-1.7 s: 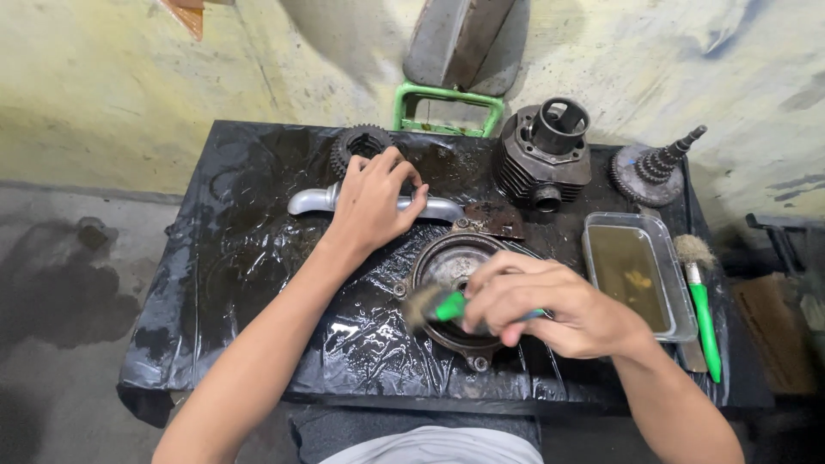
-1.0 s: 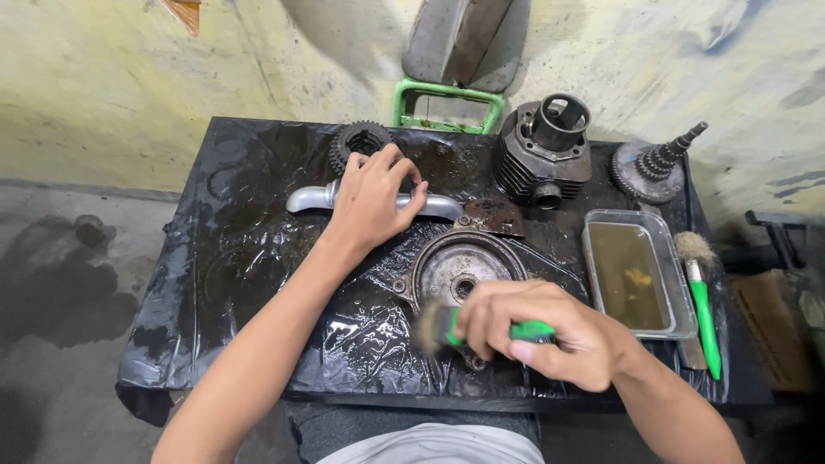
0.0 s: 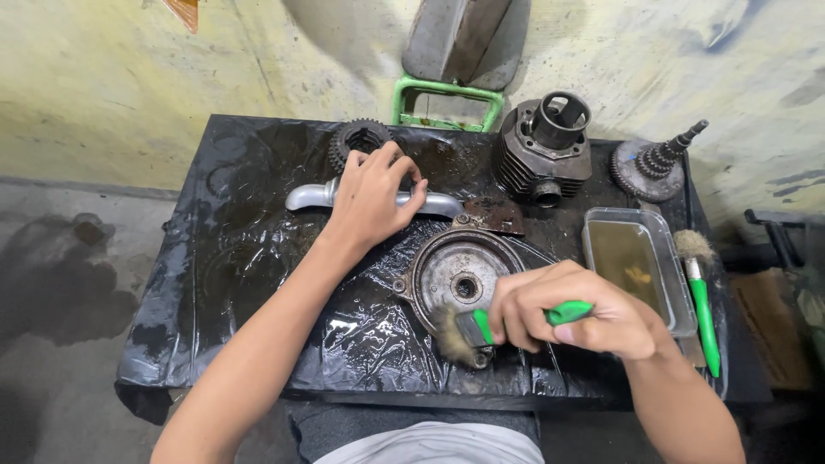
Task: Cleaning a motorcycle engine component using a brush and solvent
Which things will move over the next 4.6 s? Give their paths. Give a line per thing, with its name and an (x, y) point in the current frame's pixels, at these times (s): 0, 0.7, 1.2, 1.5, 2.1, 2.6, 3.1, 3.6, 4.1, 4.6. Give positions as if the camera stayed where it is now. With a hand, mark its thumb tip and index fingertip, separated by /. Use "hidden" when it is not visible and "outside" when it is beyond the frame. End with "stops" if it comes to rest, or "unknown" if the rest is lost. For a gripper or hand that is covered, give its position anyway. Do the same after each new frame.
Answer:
flat green-handled paintbrush: (498, 325) (541, 295) (541, 276) (545, 278) (518, 275) (520, 286) (518, 282) (483, 287) (459, 289) (456, 304)
left hand: (421, 185)/(411, 183) (421, 186)/(411, 181) (423, 181)/(412, 179) (422, 181)/(411, 180) (442, 40)/(418, 56) (527, 181)/(510, 179) (487, 226)/(487, 223) (473, 228)/(479, 219) (462, 222)/(477, 219) (456, 231)/(479, 217)
right hand: (553, 339)/(562, 347) (573, 294)/(577, 303) (553, 260)/(542, 257) (552, 245)/(547, 239) (519, 243)/(520, 229) (513, 257)/(513, 252) (518, 249)/(508, 235) (494, 248)/(485, 230) (449, 300)/(445, 292) (455, 308)/(448, 311)

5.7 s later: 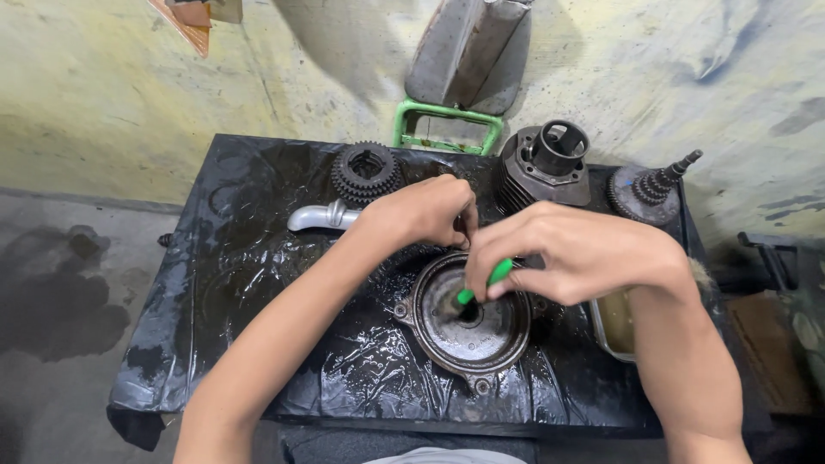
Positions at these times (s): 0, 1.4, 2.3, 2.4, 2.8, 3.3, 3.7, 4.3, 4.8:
flat green-handled paintbrush: (477, 287) (472, 295) (463, 280) (463, 287) (462, 287) (465, 285) (467, 308) (450, 287) (493, 298)
left hand: (459, 241)/(473, 239) (457, 240)/(474, 238) (496, 138)/(486, 166) (503, 154)/(464, 169) (500, 179)/(452, 192) (506, 176)/(511, 149) (465, 241)/(486, 240) (454, 241)/(484, 240) (461, 258)/(486, 241)
right hand: (484, 293)/(477, 302) (480, 290)/(477, 302) (477, 282)/(468, 287) (475, 288)/(469, 297) (493, 284)/(467, 302) (478, 290)/(468, 292) (476, 314)/(472, 320) (475, 290)/(458, 297) (513, 292)/(496, 309)

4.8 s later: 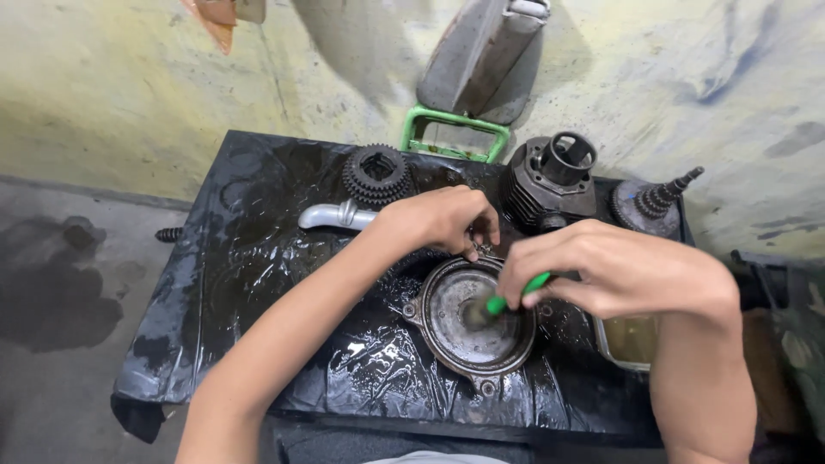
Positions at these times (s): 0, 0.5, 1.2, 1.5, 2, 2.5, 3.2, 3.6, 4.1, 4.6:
flat green-handled paintbrush: (507, 298) (472, 312) (490, 324) (472, 285) (464, 306) (493, 333) (500, 265) (542, 263) (535, 264) (513, 266)
left hand: (468, 261)/(494, 246) (465, 255)/(492, 243) (467, 261)/(493, 245) (470, 249)/(490, 243) (462, 240)/(492, 246) (465, 263)/(490, 245) (460, 261)/(482, 249) (457, 248)/(484, 246) (454, 240)/(483, 244) (452, 237)/(485, 242)
right hand: (527, 293)/(510, 309) (485, 315)/(478, 324) (489, 326)/(485, 339) (481, 290)/(470, 294) (466, 312)/(460, 320) (485, 338)/(495, 347) (503, 267)/(504, 270) (554, 265)/(549, 274) (549, 268)/(542, 274) (505, 278)/(508, 278)

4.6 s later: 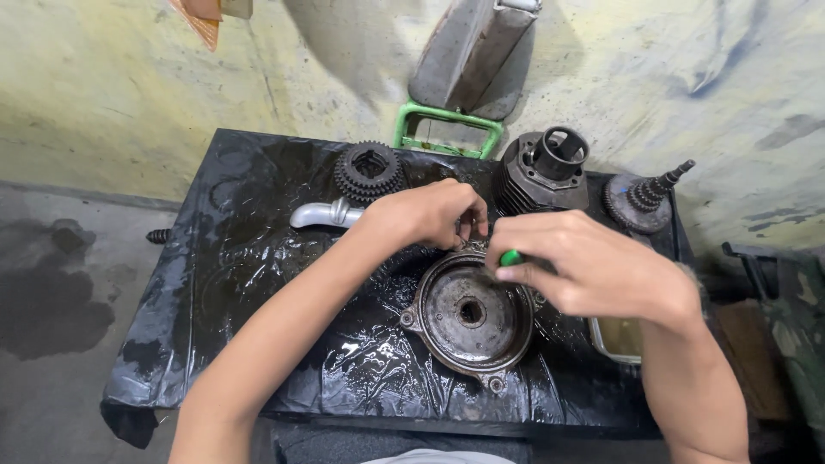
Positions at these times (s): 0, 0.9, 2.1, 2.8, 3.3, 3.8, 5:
flat green-handled paintbrush: (505, 262) (447, 310) (472, 269) (480, 317) (470, 284) (503, 320) (496, 315)
left hand: (446, 234)/(479, 238) (447, 235)/(480, 236) (456, 242)/(475, 234) (458, 255)/(479, 238) (459, 242)/(481, 241) (499, 215)/(477, 222) (471, 238)/(484, 241)
right hand: (498, 274)/(501, 274) (444, 316)/(443, 322) (466, 279)/(464, 282) (471, 325)/(476, 329) (475, 294)/(470, 299) (508, 324)/(510, 337) (493, 313)/(497, 327)

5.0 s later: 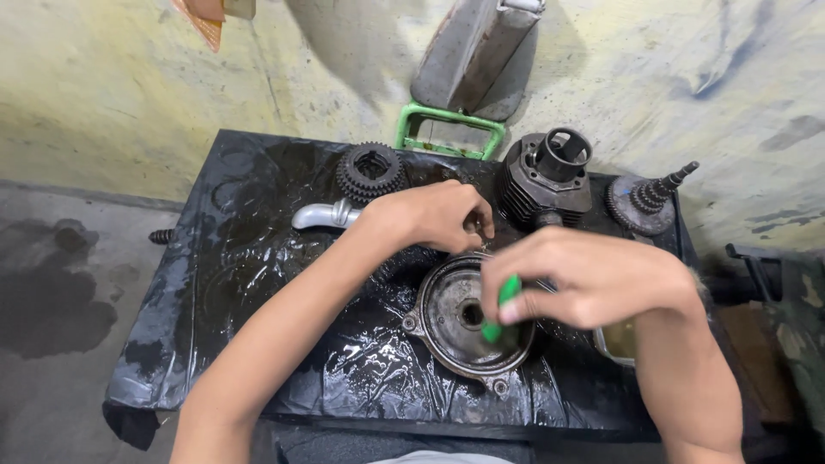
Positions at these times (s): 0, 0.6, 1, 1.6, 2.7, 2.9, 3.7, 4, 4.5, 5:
flat green-handled paintbrush: (498, 317) (454, 287) (450, 278) hidden (437, 299) (471, 330) (453, 287) (461, 268) (479, 307) (468, 294)
left hand: (473, 239)/(486, 243) (478, 243)/(486, 241) (476, 238)/(484, 239) (469, 228)/(485, 232) (468, 229)/(483, 228) (468, 229)/(482, 227) (467, 231)/(479, 225) (464, 234)/(479, 226) (457, 224)/(480, 224) (484, 229)/(481, 219)
right hand: (495, 316)/(498, 330) (462, 292)/(457, 300) (447, 285)/(452, 282) (467, 298)/(471, 297) (437, 304)/(439, 308) (457, 339)/(475, 345) (456, 297)/(460, 299) (454, 283)/(470, 271) (446, 306)/(468, 299) (448, 299)/(451, 294)

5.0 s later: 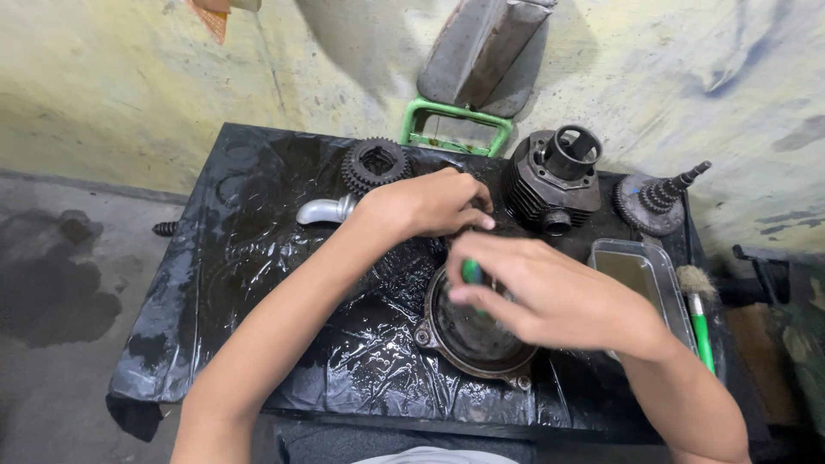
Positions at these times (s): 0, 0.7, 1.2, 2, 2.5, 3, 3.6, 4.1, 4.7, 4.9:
flat green-handled paintbrush: (476, 291) (484, 262) (487, 264) (492, 318) (492, 298) (488, 297) (478, 274) (477, 267) (469, 337) (464, 333)
left hand: (492, 226)/(488, 216) (501, 215)/(482, 225) (473, 228)/(485, 214) (461, 225)/(484, 216) (460, 229)/(484, 214) (460, 227)/(484, 215) (467, 238)/(487, 201) (468, 247)/(486, 202) (461, 232)/(495, 204) (466, 233)/(495, 204)
right hand: (455, 296)/(458, 291) (478, 276)/(493, 279) (477, 280)/(498, 282) (473, 321)/(484, 330) (486, 312)/(507, 319) (483, 309)/(503, 314) (471, 285)/(473, 283) (468, 277)/(465, 272) (469, 346)/(483, 344) (455, 347)/(458, 353)

